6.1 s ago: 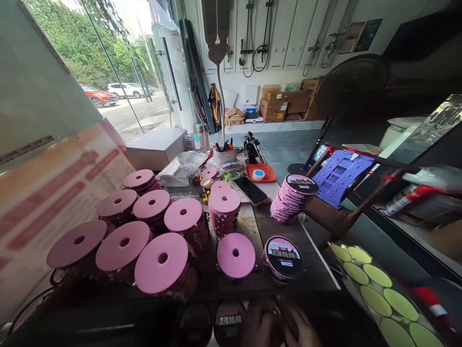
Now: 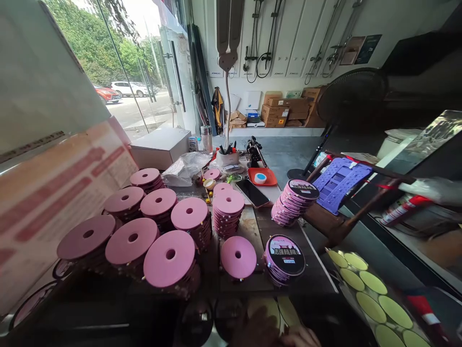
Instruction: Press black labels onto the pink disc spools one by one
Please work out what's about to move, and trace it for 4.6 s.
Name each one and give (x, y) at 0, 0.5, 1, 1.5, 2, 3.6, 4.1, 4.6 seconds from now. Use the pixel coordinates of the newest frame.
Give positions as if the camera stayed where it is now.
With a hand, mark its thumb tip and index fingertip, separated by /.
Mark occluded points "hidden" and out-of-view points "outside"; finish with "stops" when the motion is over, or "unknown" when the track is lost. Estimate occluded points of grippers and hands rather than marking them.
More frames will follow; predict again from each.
black round label: hidden hidden (239, 254) (236, 280) (258, 321) (257, 325) (256, 315) (287, 274)
pink disc spool: (238, 255) (238, 255) (238, 255) (232, 257) hidden (248, 305) (254, 311) (285, 272)
label backing sheet: (249, 326) (252, 328) (181, 337) stops
left hand: outside/(276, 332) (266, 331)/(272, 316) (225, 299)/(212, 274) (229, 299)/(222, 275) unknown

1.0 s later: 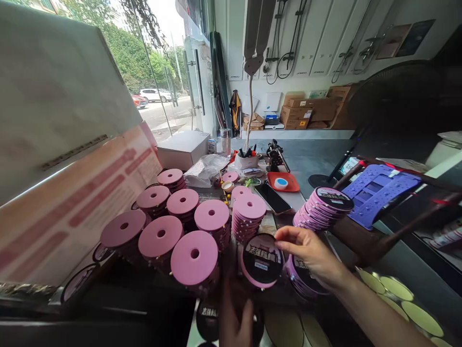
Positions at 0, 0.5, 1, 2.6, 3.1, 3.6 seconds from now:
black round label: (262, 258) (259, 285) (283, 332) (282, 337) (280, 325) (314, 287)
pink disc spool: (258, 270) (254, 261) hidden (273, 313) (278, 321) (311, 284)
left hand: (244, 302)/(231, 274) (251, 303)/(243, 278) unknown
right hand: (274, 244)/(277, 242) (280, 267)/(281, 264) (296, 305)/(299, 307) (293, 312)/(298, 313) (291, 305)/(294, 310) (323, 275)/(317, 265)

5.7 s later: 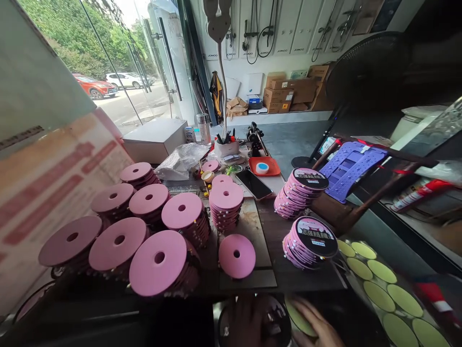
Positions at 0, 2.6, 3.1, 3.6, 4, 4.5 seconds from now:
black round label: (273, 322) hidden (236, 258) (239, 264) stops
label backing sheet: (278, 326) hidden (256, 315) hidden hidden hidden
left hand: outside/(265, 298) (232, 300)/(227, 290) (233, 306)/(216, 266) (240, 289)/(219, 256) (241, 285)/(222, 256) (241, 285)/(221, 256)

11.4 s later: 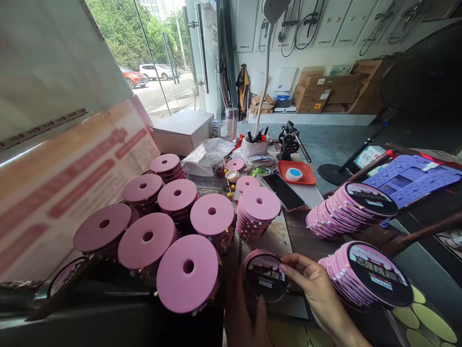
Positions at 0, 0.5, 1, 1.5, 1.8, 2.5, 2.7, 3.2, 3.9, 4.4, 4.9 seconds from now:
left hand: (250, 294)/(242, 268) (249, 293)/(242, 267) (249, 293)/(242, 267) (246, 292)/(242, 265) (259, 304)/(241, 260) (257, 290)/(245, 259) (255, 293)/(244, 260) (257, 295)/(245, 261) (259, 295)/(244, 258) (256, 298)/(243, 260) (254, 289)/(242, 257)

